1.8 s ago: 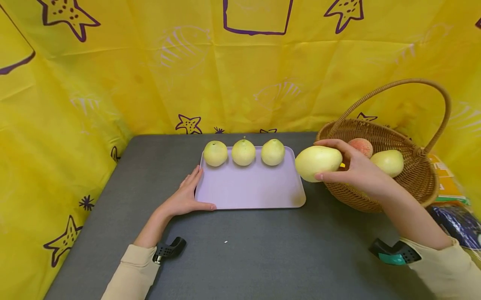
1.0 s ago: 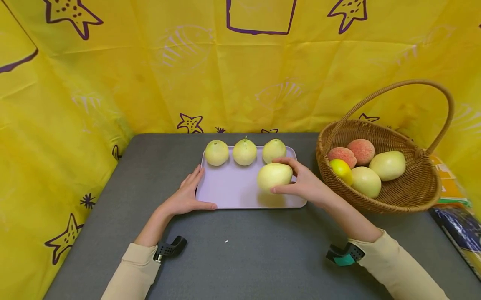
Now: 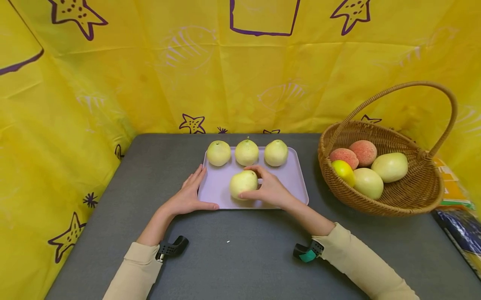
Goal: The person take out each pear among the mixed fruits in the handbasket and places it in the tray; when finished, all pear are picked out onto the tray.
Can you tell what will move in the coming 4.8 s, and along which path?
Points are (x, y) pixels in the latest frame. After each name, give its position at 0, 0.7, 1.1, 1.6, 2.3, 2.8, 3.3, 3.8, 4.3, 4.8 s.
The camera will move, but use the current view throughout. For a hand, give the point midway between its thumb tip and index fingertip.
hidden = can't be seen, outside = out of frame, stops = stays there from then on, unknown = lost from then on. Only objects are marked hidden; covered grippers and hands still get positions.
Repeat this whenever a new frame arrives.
pale yellow pear: (243, 185) (223, 186) (218, 185) stops
right hand: (239, 183) (217, 185) (211, 184) (209, 186) (211, 185) (228, 186) (248, 186) (273, 182) (298, 176) (327, 167)

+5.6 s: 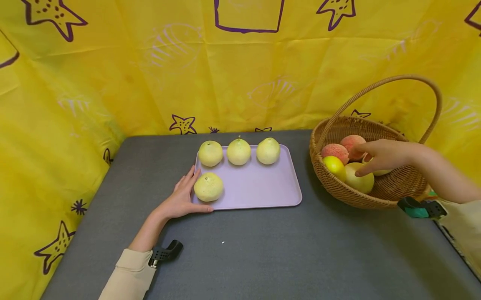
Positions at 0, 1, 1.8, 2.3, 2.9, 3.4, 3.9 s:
pale yellow pear: (358, 178) (361, 182) (361, 183) (364, 179) (366, 170) (361, 160) (345, 156)
right hand: (351, 166) (354, 178) (353, 184) (362, 180) (363, 169) (357, 159) (344, 155)

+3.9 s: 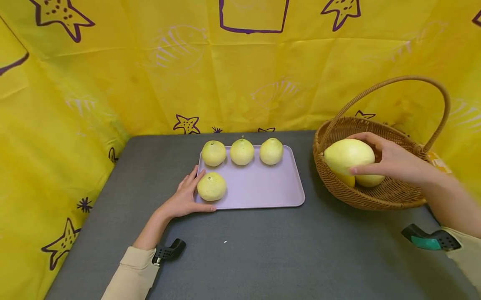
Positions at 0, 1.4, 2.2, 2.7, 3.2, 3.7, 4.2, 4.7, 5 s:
pale yellow pear: (349, 157) (284, 171) (263, 185) (250, 187) (245, 186) stops
right hand: (348, 155) (281, 172) (260, 184) (249, 187) (243, 186) (243, 186) (244, 186) (255, 185) (261, 184)

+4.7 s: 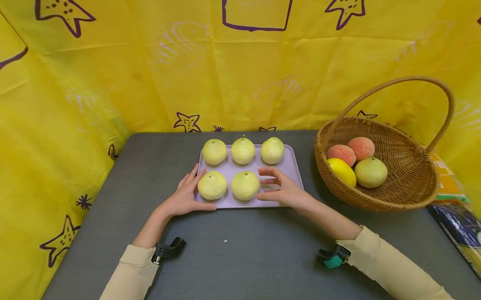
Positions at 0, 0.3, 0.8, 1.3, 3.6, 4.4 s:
right hand: (256, 184) (262, 184) (285, 179) (314, 172) (372, 169) (368, 175)

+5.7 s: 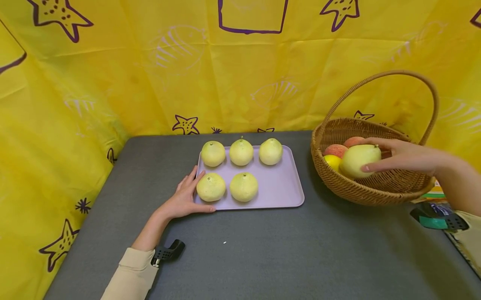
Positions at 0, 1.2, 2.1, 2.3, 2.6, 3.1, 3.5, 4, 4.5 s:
pale yellow pear: (360, 161) (329, 153) (287, 180) (284, 182) (281, 186) (277, 187) (276, 188) (276, 187) hidden
right hand: (357, 155) (326, 151) (287, 178) (283, 180) (279, 184) (274, 184) (273, 185) (275, 188) unknown

